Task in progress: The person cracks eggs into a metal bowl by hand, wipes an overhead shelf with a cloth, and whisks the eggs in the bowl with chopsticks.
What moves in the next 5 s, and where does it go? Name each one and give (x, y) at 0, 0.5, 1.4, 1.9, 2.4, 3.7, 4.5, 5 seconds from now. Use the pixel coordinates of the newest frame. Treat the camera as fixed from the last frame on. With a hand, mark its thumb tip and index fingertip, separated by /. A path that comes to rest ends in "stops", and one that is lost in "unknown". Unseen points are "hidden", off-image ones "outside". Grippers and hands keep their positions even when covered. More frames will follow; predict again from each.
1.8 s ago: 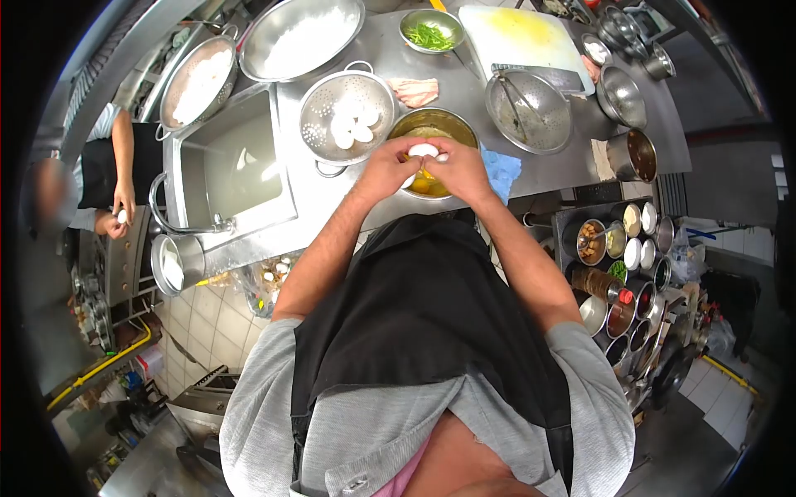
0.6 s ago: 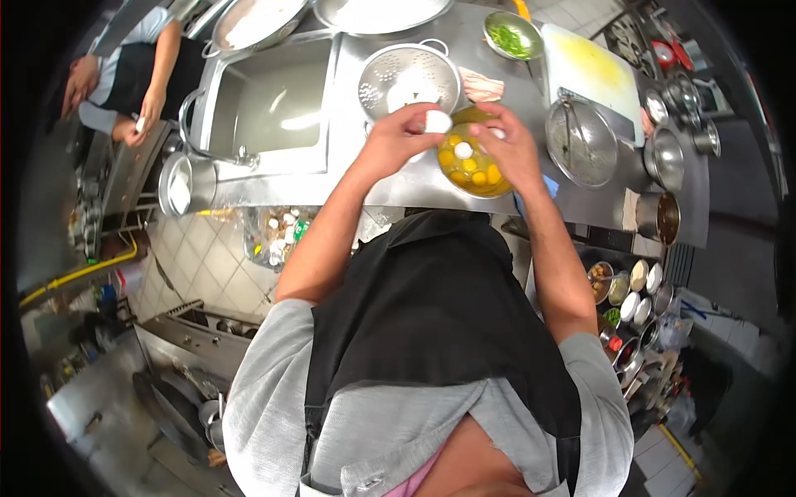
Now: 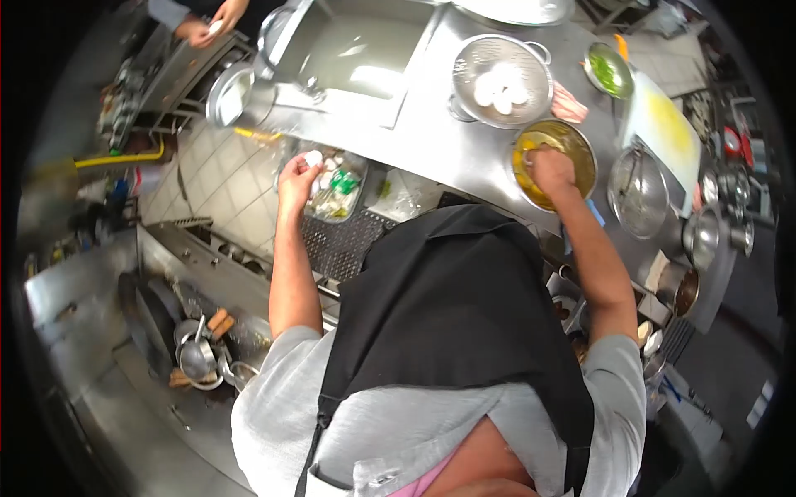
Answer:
white egg: (312, 159) (262, 196) (536, 159) (565, 163) (555, 153) (566, 159) (566, 158) (584, 149)
white egg: (558, 152) (534, 149) (589, 168) (600, 176) (574, 168) (575, 174) (586, 170) (595, 168)
white eggshell half: (529, 143) (510, 127) hidden hidden hidden hidden hidden hidden
left hand: (320, 164)/(309, 154) (248, 179)/(248, 178) (533, 172)/(538, 147) (566, 176)/(575, 154) (573, 166)/(575, 157) (561, 166)/(578, 156) (560, 164)/(575, 156) (574, 158)/(597, 145)
right hand: (533, 166)/(531, 161) (517, 142)/(518, 134) (582, 177)/(595, 156) (608, 180)/(607, 169) (584, 166)/(572, 164) (562, 166)/(568, 155) (562, 166)/(569, 156) (580, 160)/(590, 144)

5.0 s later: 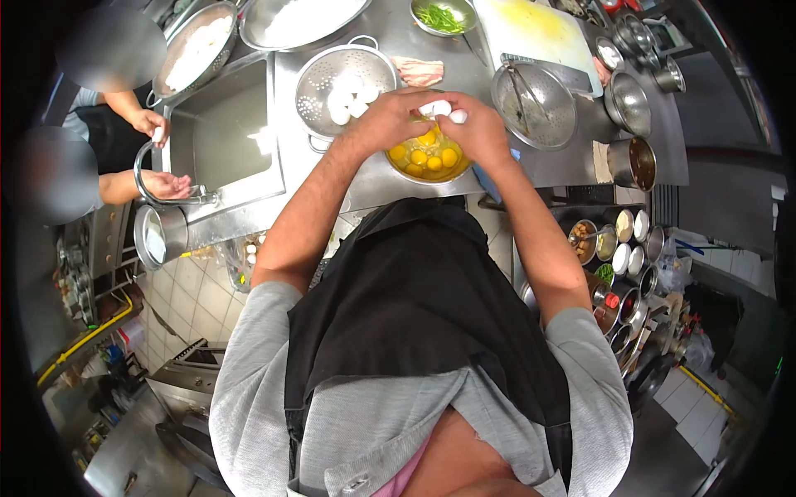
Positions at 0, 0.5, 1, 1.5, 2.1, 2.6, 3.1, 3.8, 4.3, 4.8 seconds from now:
white egg: (435, 108) (206, 240) hidden hidden hidden hidden hidden hidden hidden hidden
white egg: (458, 117) (454, 121) (453, 132) (472, 137) (455, 118) (447, 138) (448, 136) (450, 130) (450, 131) (471, 146)
white egg: (340, 116) (340, 116) (340, 116) (363, 104) (417, 132) (427, 133) (429, 128) (222, 200) hidden hidden
white egg: hidden hidden hidden hidden (338, 102) (338, 102) (338, 102) (338, 102) (338, 102) (368, 111)
left hand: (428, 123)/(443, 97) (217, 244)/(197, 227) (311, 126)/(308, 116) (366, 119)/(367, 93) (416, 148)/(423, 119) (426, 141)/(436, 120) (417, 136)/(433, 118) (236, 202)/(222, 187) (275, 139)/(271, 127) (351, 106)/(330, 87)
right hand: (438, 120)/(441, 98) (455, 117)/(447, 103) (451, 137)/(453, 120) (465, 148)/(472, 123) (457, 125)/(455, 108) (428, 138)/(433, 125) (435, 135)/(436, 117) (446, 107)/(441, 105) (450, 141)/(448, 118) (467, 153)/(472, 133)

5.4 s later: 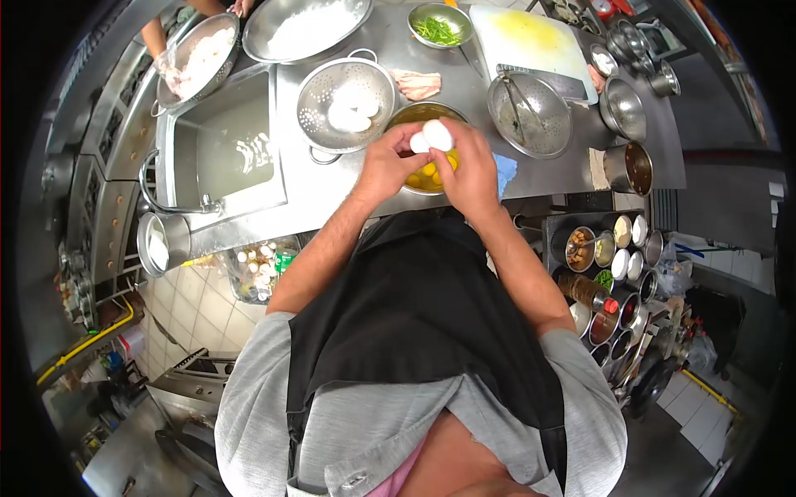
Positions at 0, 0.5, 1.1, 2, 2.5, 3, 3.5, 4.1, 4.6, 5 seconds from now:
white egg: (438, 135) (455, 155) (446, 151) (451, 126) (380, 159) (458, 149) (501, 163) (450, 136) (448, 150) (444, 147)
white egg: (420, 143) (431, 146) (422, 142) (426, 116) (250, 231) hidden hidden hidden hidden hidden
white egg: hidden hidden hidden hidden hidden hidden (356, 81) (414, 149) (426, 145) (426, 141)
left hand: (430, 156)/(423, 129) (429, 161)/(425, 137) (418, 151)/(419, 137) (421, 131)/(430, 105) (262, 234)/(248, 219) (306, 134)/(305, 120) (362, 94)/(356, 75) (422, 162)/(420, 137) (424, 156)/(433, 137) (425, 150)/(433, 133)
right hand: (445, 145)/(460, 119) (435, 152)/(437, 141) (426, 150)/(433, 136) (431, 128)/(434, 108) (359, 158)/(350, 141) (456, 155)/(455, 134) (493, 170)/(502, 149) (446, 148)/(453, 124) (429, 151)/(433, 139) (427, 148)/(432, 134)

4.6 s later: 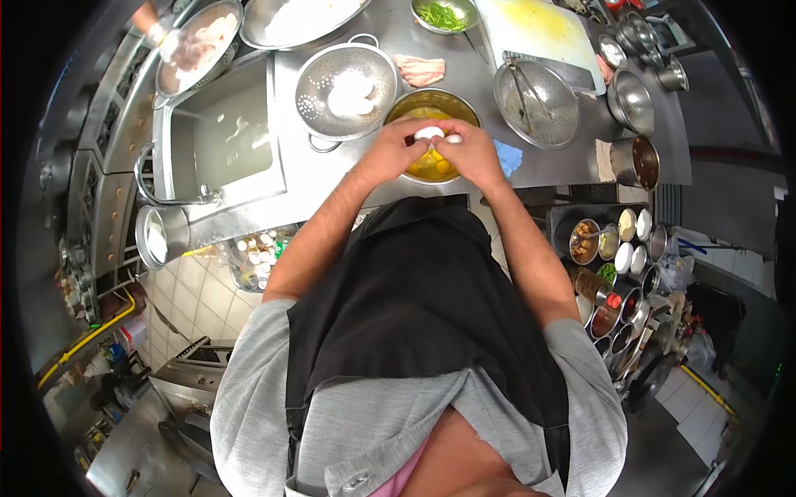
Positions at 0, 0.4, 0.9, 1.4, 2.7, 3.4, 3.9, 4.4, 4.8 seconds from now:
white egg: (453, 139) (448, 136) (454, 133) (461, 123) (473, 143) (470, 131) (449, 123) (450, 136) (444, 134)
white egg: (429, 133) (429, 129) (434, 126) (436, 112) hidden hidden hidden hidden hidden
white egg: hidden hidden hidden hidden hidden (379, 96) (421, 134) (425, 132) (425, 124)
left hand: (427, 145)/(437, 125) (428, 138)/(437, 120) (430, 135)/(442, 115) (423, 123)/(444, 99) (372, 94)/(355, 80) (383, 101)/(389, 93) (435, 146)/(428, 120) (429, 146)/(426, 121) (423, 134)/(426, 119)
right hand: (433, 139)/(437, 127) (430, 136)/(435, 121) (436, 134)/(438, 118) (446, 122)/(447, 103) (471, 149)/(473, 132) (467, 140)/(472, 117) (444, 138)/(454, 112) (431, 136)/(435, 124) (429, 132)/(437, 116)

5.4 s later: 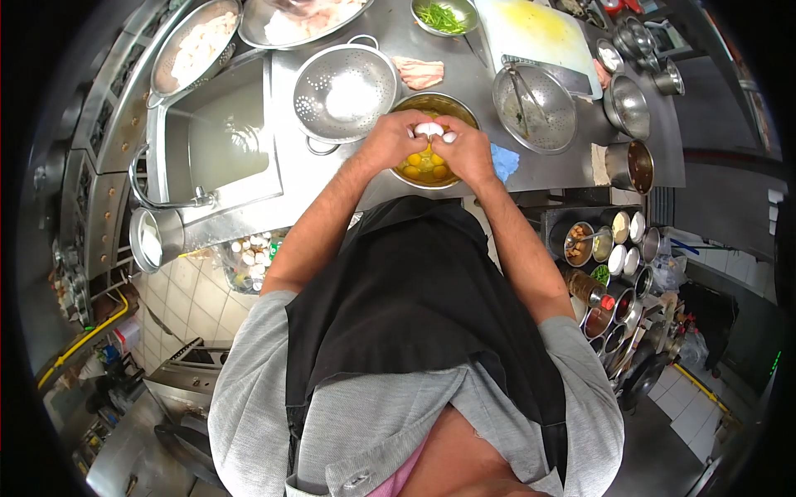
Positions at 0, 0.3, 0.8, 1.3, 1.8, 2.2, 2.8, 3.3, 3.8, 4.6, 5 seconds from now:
white egg: (449, 138) (451, 138) (457, 135) (437, 121) (443, 128) (455, 128) (472, 143) (451, 137) (457, 134) (480, 132) (541, 183)
white egg: (429, 129) (431, 129) (433, 123) (368, 126) hidden hidden hidden hidden hidden hidden hidden
white egg: hidden hidden hidden hidden hidden (392, 138) (435, 134) (435, 128) (439, 123) (460, 122) (418, 120)
left hand: (424, 140)/(428, 121) (425, 139)/(429, 122) (424, 128)/(435, 112) (375, 141)/(367, 106) (212, 254)/(201, 255) (392, 154)/(391, 124) (439, 149)/(440, 122) (429, 137)/(434, 118) (431, 129)/(441, 112) (464, 135)/(472, 112) (416, 109)/(428, 107)
right hand: (434, 137)/(439, 121) (436, 139)/(441, 123) (449, 136)/(445, 115) (409, 118)/(413, 104) (442, 133)/(441, 114) (447, 140)/(462, 117) (461, 135)/(461, 127) (437, 139)/(443, 122) (444, 137)/(452, 115) (466, 128)/(473, 112) (536, 185)/(549, 175)

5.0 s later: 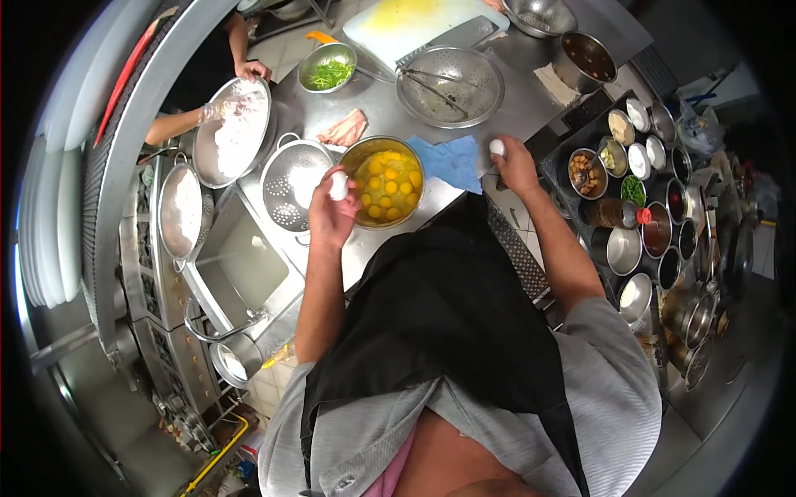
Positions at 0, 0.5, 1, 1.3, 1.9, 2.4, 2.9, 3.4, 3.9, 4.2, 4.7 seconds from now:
white egg: (498, 148) (486, 140) (400, 177) (380, 189) (393, 175) (363, 195) (372, 184) (367, 177) (367, 174) (359, 170) (293, 227)
white egg: (338, 185) (294, 308) hidden hidden hidden hidden hidden hidden hidden hidden hidden
left hand: (329, 181)/(340, 169) (293, 305)/(292, 297) (295, 357)/(290, 357) (268, 299)/(265, 296) (322, 325)/(316, 323) (357, 205)/(351, 188) (371, 194)/(365, 180) (367, 189)/(361, 170) (365, 188)/(362, 164) (354, 184)/(353, 160) (309, 234)/(283, 215)
right hand: (494, 154)/(500, 135) (481, 147)/(488, 127) (402, 169)/(398, 166) (380, 175)/(376, 179) (394, 161)/(389, 167) (360, 180)/(362, 189) (374, 191)/(372, 175) (371, 184)/(367, 167) (376, 182)/(369, 166) (375, 169)/(353, 155) (318, 204)/(310, 179)

